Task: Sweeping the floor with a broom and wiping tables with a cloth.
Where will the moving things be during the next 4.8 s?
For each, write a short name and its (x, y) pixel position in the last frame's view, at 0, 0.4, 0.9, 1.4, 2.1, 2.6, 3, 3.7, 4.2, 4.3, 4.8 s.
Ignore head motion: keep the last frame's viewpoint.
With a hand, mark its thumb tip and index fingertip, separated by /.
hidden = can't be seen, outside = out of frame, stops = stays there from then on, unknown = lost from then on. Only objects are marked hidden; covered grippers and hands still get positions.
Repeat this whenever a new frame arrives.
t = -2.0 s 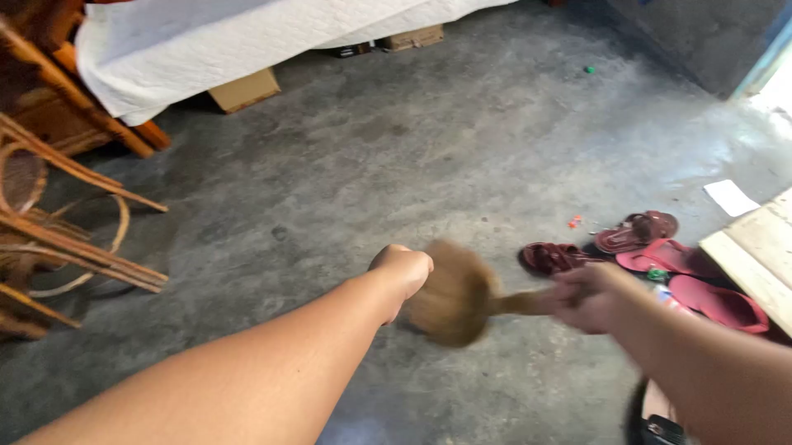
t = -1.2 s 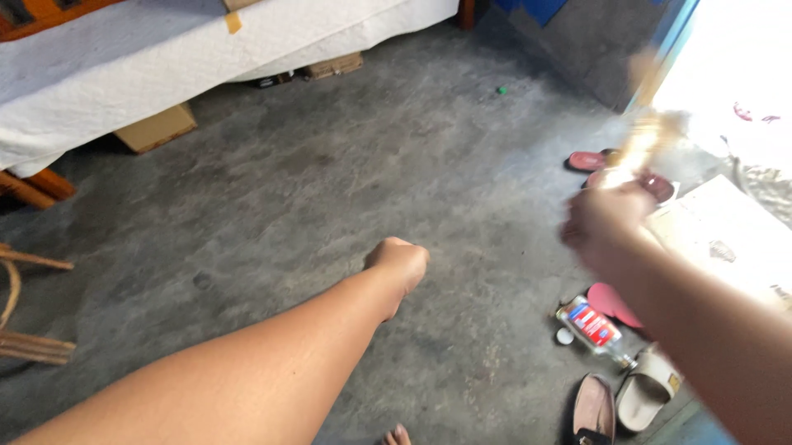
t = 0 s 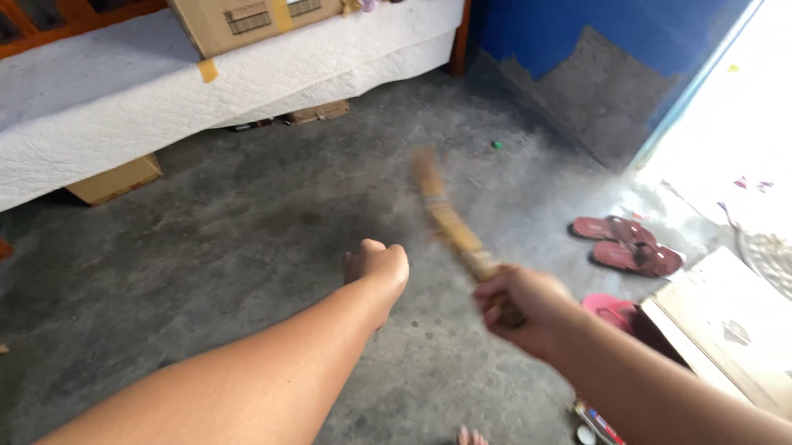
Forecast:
straw broom: (453, 227) (410, 269) (562, 164) (342, 188) (454, 114) (329, 151) (424, 114) (477, 111) (541, 85) (554, 110) (672, 196)
left hand: (387, 258)/(381, 253) (411, 202)/(416, 222) (398, 168)/(400, 183) (339, 124)/(342, 140) (321, 109)/(320, 115) (341, 93)/(346, 102) (352, 106)/(352, 114) (435, 62)/(435, 73) (544, 45)/(540, 67) (560, 44)/(556, 64) (592, 90)/(586, 105)
right hand: (483, 287)/(487, 277) (446, 250)/(444, 262) (511, 182)/(519, 182) (327, 174)/(327, 176) (436, 134)/(440, 133) (346, 148)/(350, 149) (440, 111)/(442, 112) (495, 100)/(499, 100) (564, 86)/(561, 88) (591, 114)/(584, 119) (653, 201)/(654, 204)

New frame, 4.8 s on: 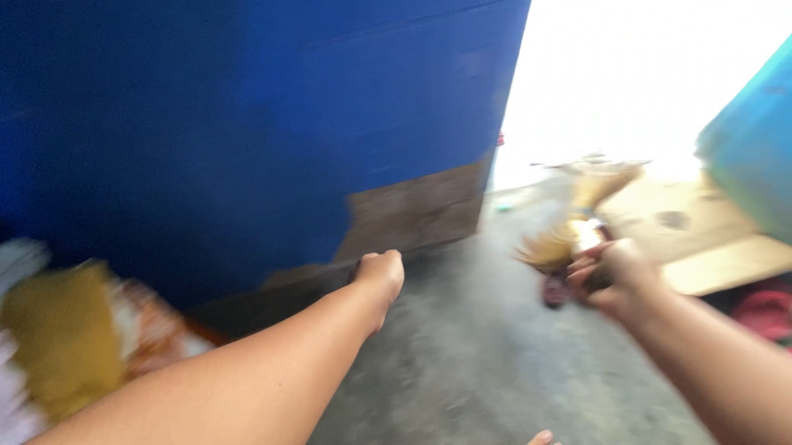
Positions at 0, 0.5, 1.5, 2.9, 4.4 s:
straw broom: (584, 232) (520, 354) (679, 203) outside (602, 218)
flattened cardboard sheet: (687, 232) (687, 232) (687, 232) (687, 232) (628, 193)
left hand: (390, 258)/(382, 265) (487, 263)/(494, 237) (768, 250)/(761, 282) outside (580, 229)/(559, 241)
right hand: (589, 253)/(588, 253) (597, 342)/(589, 351) (786, 238)/(767, 240) outside (576, 259)/(577, 248)

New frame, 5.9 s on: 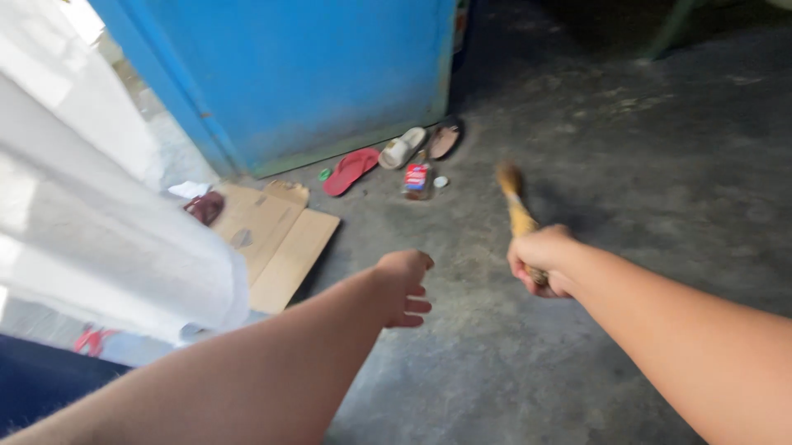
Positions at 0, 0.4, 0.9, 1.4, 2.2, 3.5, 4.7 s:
straw broom: (520, 215) (322, 350) (395, 239) (607, 167) (405, 167) (466, 103) (449, 104)
sheer white curtain: (93, 210) (93, 210) (93, 210) (258, 99) (126, 173) stops
left hand: (429, 260)/(421, 269) (328, 283)/(332, 291) (378, 208)/(378, 208) (430, 148)/(408, 136) (392, 118)/(380, 123) (396, 8)/outside outside
right hand: (516, 272)/(519, 262) (359, 385)/(358, 377) (522, 254)/(467, 226) (630, 210)/(630, 207) (464, 182)/(445, 178) (494, 126)/(496, 124) (472, 125)/(476, 123)

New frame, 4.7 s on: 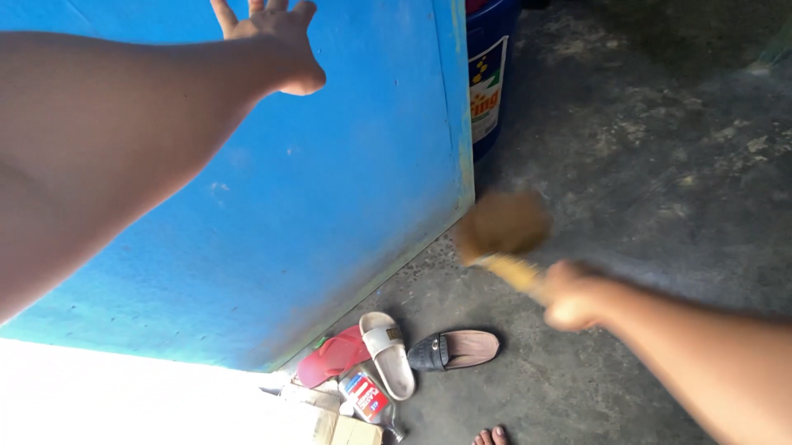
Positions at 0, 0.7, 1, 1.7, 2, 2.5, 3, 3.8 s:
straw broom: (505, 262) (402, 393) (448, 428) (630, 374) (462, 417) (395, 429) outside outside
white slide sandal: (386, 354) (373, 431) outside outside outside outside hidden hidden
left hand: (291, 78)/outside (374, 269)/(361, 220) (404, 288)/(384, 235) (491, 402)/(460, 335) (512, 412)/(476, 396) (432, 406)/(463, 403) outside outside
right hand: (563, 316)/(561, 298) (530, 432)/(486, 403) outside/(580, 377) outside outside outside outside outside

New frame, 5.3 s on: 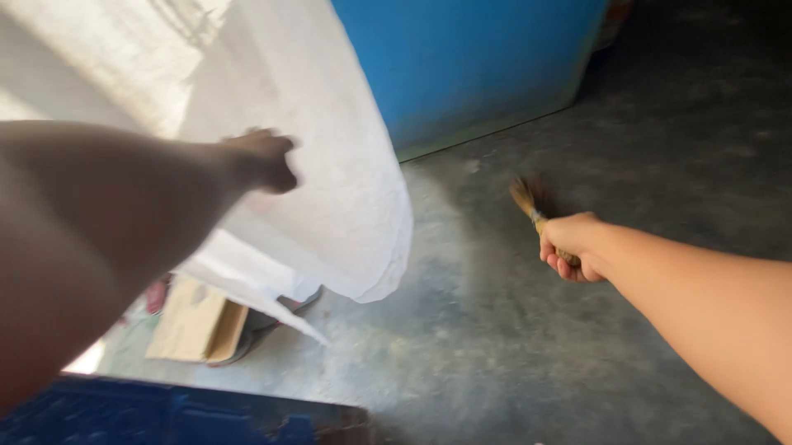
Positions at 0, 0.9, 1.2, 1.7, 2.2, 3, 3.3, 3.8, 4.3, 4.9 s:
straw broom: (541, 222) (496, 251) (342, 356) (525, 295) (620, 342) (585, 341) (738, 318) (393, 250) (516, 200) (566, 143)
sheer white curtain: (260, 124) (240, 138) (263, 151) (209, 148) (183, 172) (241, 177) (205, 137) (148, 87) (206, 91) (206, 91)
left hand: (288, 178)/(292, 144) (288, 210)/(311, 179) (262, 224)/(259, 198) (305, 242)/(305, 223) (323, 277)/(320, 258) (397, 268)/(397, 235) (403, 234)/(409, 202) (308, 181)/(321, 162) (359, 157)/(359, 133) (468, 102)/(461, 117)
right hand: (546, 253)/(546, 250) (519, 307)/(517, 302) (455, 376)/(411, 340) (708, 277)/(640, 245) (594, 381)/(605, 380) outside outside (420, 282)/(428, 293) (610, 225)/(603, 219) (569, 161)/(575, 161)

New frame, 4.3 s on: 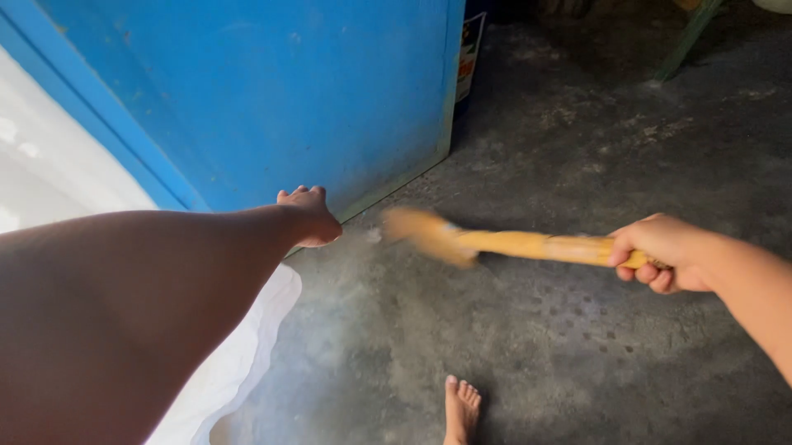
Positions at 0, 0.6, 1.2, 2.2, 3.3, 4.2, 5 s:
straw broom: (507, 244) (527, 170) (308, 216) (266, 262) (280, 345) (496, 288) outside
left hand: (327, 228)/(318, 198) (435, 148)/(425, 162) (370, 184)/(391, 220) (332, 250)/(342, 256) (357, 311)/(362, 309) (442, 267)/(468, 256) outside
right hand: (616, 260)/(600, 250) (535, 187)/(539, 186) (412, 207)/(385, 203) (322, 256)/(322, 264) (376, 337)/(350, 343) (477, 303)/(475, 305) outside

